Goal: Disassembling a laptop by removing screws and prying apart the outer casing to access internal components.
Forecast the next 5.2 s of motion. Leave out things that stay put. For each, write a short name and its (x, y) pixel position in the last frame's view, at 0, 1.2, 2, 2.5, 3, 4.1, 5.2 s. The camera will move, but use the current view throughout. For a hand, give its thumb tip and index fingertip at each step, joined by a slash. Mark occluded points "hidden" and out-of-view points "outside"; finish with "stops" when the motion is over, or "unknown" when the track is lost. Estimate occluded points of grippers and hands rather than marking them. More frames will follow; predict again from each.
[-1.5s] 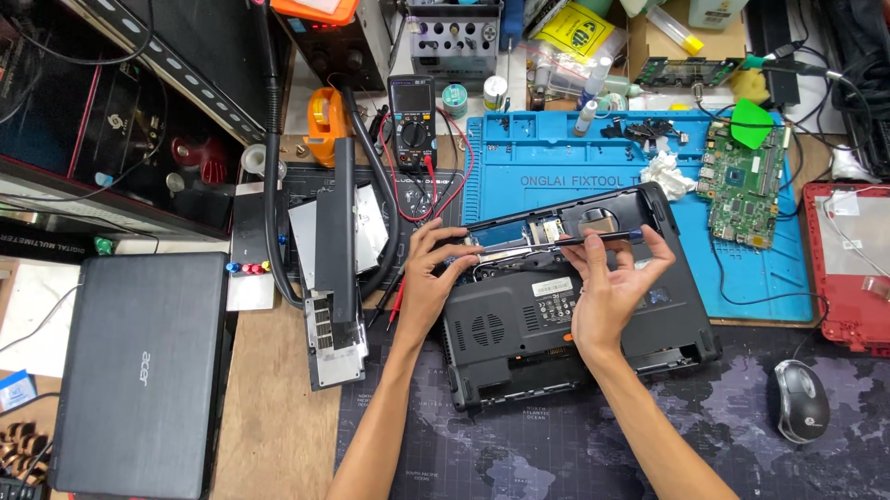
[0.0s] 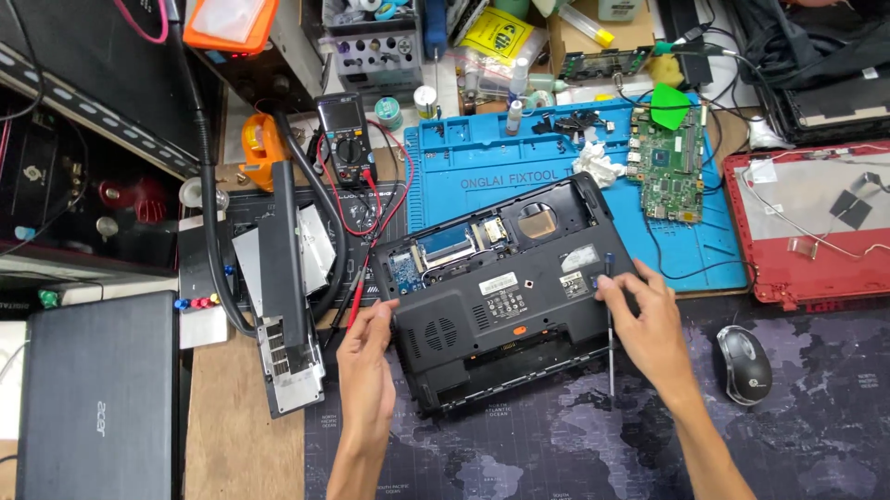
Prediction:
black laptop with open bottom bays: (512, 294) (532, 279) (515, 276) stops
screwdriver with black handle and blue cap: (610, 322) (624, 379) (606, 237) (485, 224) (436, 225) (348, 251) (349, 244)
left hand: (384, 310)/(397, 306) (439, 193)/(447, 201) (420, 226)/(429, 223) (416, 249)/(414, 236) (308, 263)/(355, 224) (310, 283)/(367, 239) (315, 283)/(374, 240)
right hand: (602, 284)/(598, 305) (644, 347)/(626, 364) (612, 234)/(621, 221) (502, 217)/(515, 205) (440, 227)/(469, 193) (355, 258)/(351, 240) (352, 251)/(345, 235)

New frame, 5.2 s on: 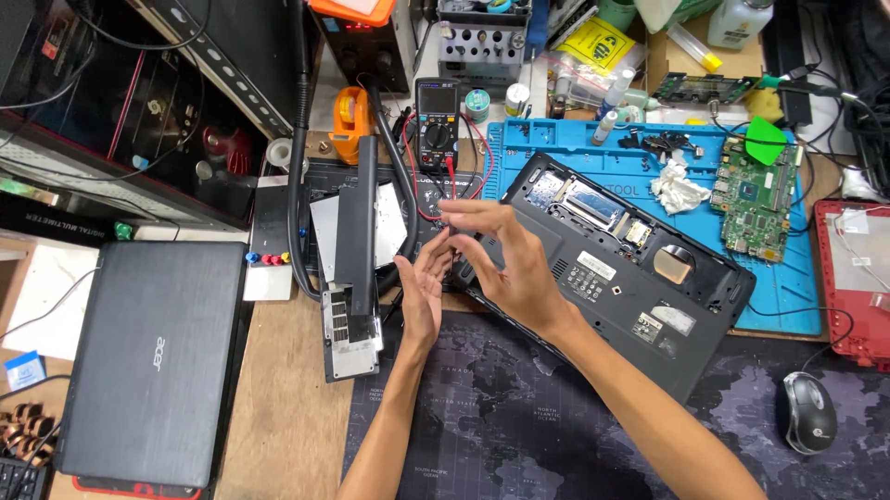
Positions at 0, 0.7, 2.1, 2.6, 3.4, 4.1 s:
black laptop with open bottom bays: (606, 285) (606, 285) (606, 285) (622, 296) (599, 292) (589, 288)
screwdriver with black handle and blue cap: (455, 226) (454, 245) (545, 231) (526, 395) (546, 404) (723, 286)
left hand: (390, 260)/(447, 229) (391, 260)/(447, 229) (400, 255)/(458, 229) (606, 218)/(606, 206) (666, 220)/(616, 212) (487, 274)/(486, 288)
right hand: (455, 234)/(454, 217) (451, 248)/(458, 234) (551, 226)/(541, 213) (573, 372)/(557, 362) (578, 379)/(564, 375) (736, 249)/(716, 252)

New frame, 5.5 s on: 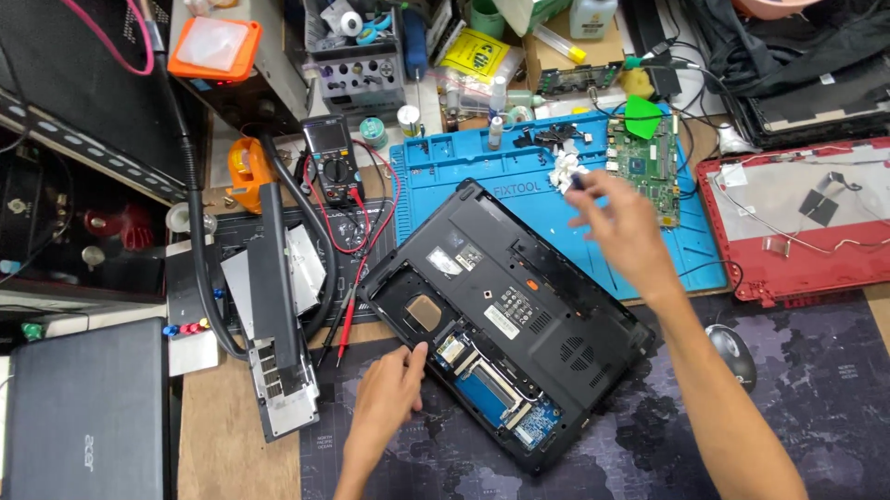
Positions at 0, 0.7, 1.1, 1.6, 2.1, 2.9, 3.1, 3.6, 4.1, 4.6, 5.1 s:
screwdriver with black handle and blue cap: (577, 185) (614, 163) (609, 159) (624, 156) (619, 161) (471, 137) (463, 137) (459, 134) stops
left hand: (424, 345)/(421, 386) (514, 195)/(526, 179) (527, 169)/(540, 160) (536, 171)/(543, 156) (518, 172)/(527, 173) (466, 224)/(454, 194) stops
right hand: (571, 198)/(569, 195) (632, 159)/(633, 154) (629, 157)/(628, 152) (651, 152)/(651, 145) (666, 150)/(664, 145) (482, 118)/(490, 99) (472, 119)/(476, 98) (452, 112)/(472, 90) (444, 118)/(471, 101) (452, 110)/(460, 99) (458, 116)/(463, 101)

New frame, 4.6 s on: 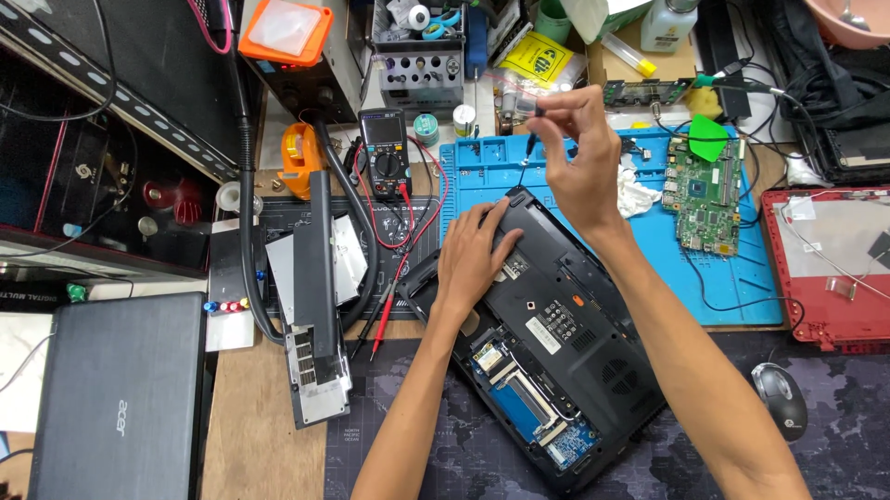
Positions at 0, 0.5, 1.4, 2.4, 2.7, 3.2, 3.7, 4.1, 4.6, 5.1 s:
screwdriver with black handle and blue cap: (530, 146) (534, 145) (536, 149) (536, 147) (523, 146) (518, 148) (413, 126) (370, 85) hidden hidden
left hand: (519, 232)/(506, 200) (519, 232)/(506, 200) (519, 232)/(506, 200) (517, 232)/(505, 201) (517, 232)/(505, 202) (439, 235)/(445, 215) (426, 230)/(432, 208) stops
right hand: (534, 116)/(545, 106) (541, 123)/(549, 108) (528, 123)/(555, 112) (540, 125)/(556, 110) (521, 124)/(526, 102) (516, 130)/(527, 107) (406, 129)/(406, 128) (378, 96)/(373, 99) (391, 99)/(374, 94) (476, 223)/(467, 199)

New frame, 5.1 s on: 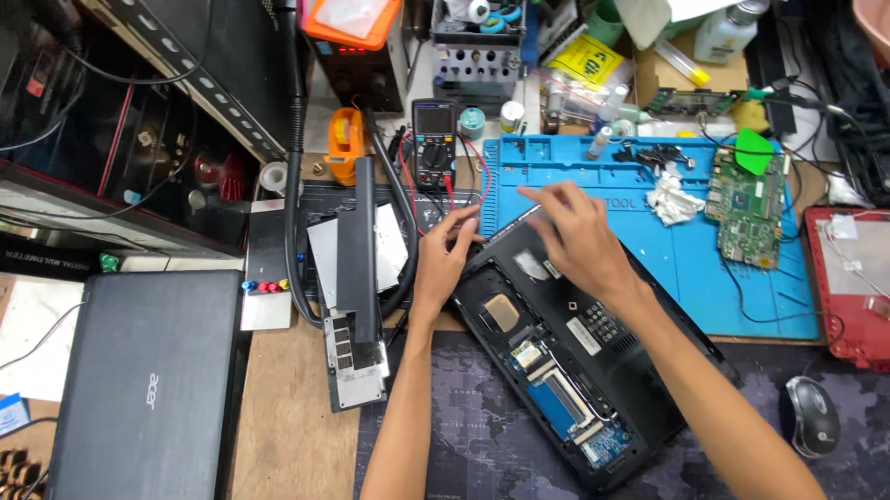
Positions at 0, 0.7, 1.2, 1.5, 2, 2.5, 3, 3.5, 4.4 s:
black laptop with open bottom bays: (587, 344) (587, 344) (590, 337) (586, 337) (598, 322) (600, 265) (601, 247) (622, 224) (669, 223)
left hand: (473, 222)/(482, 205) (521, 334)/(514, 297) (524, 382)/(485, 347) (500, 365)/(473, 340) (512, 326)/(481, 287) (596, 185)/(612, 150) (680, 195)/(696, 157) (689, 193)/(748, 170) (710, 217)/(744, 198)
right hand: (527, 218)/(520, 194) (617, 312)/(625, 278) (620, 308)/(657, 266) (620, 309)/(653, 268) (659, 313)/(684, 283) (626, 361)/(631, 334) (579, 356)/(586, 334) (558, 298)/(568, 286) (833, 260)/(828, 247)

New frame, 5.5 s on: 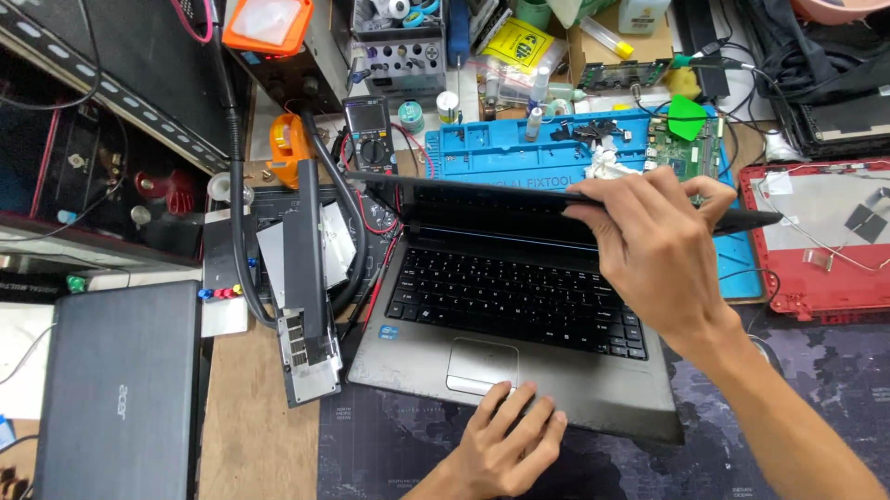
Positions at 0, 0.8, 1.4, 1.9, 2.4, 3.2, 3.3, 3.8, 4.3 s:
black laptop with open bottom bays: (528, 292) (522, 286) (522, 284) (522, 260) (548, 230) (550, 200) (548, 199) (537, 225) (519, 275)
left hand: (561, 418)/(560, 423) (546, 361)/(522, 296) (517, 416)/(509, 335) (515, 325)/(473, 276) (522, 239)/(482, 214) (429, 218)/(344, 144) (412, 211)/(355, 155) (394, 203)/(380, 214) (414, 246)/(394, 242)
right hand: (566, 204)/(574, 196) (566, 196)/(568, 196) (572, 190)/(568, 189) (555, 251)/(549, 201) (567, 262)/(567, 217) (679, 226)/(704, 190) (683, 221)/(707, 201) (708, 170)/(712, 165) (638, 222)/(646, 220)

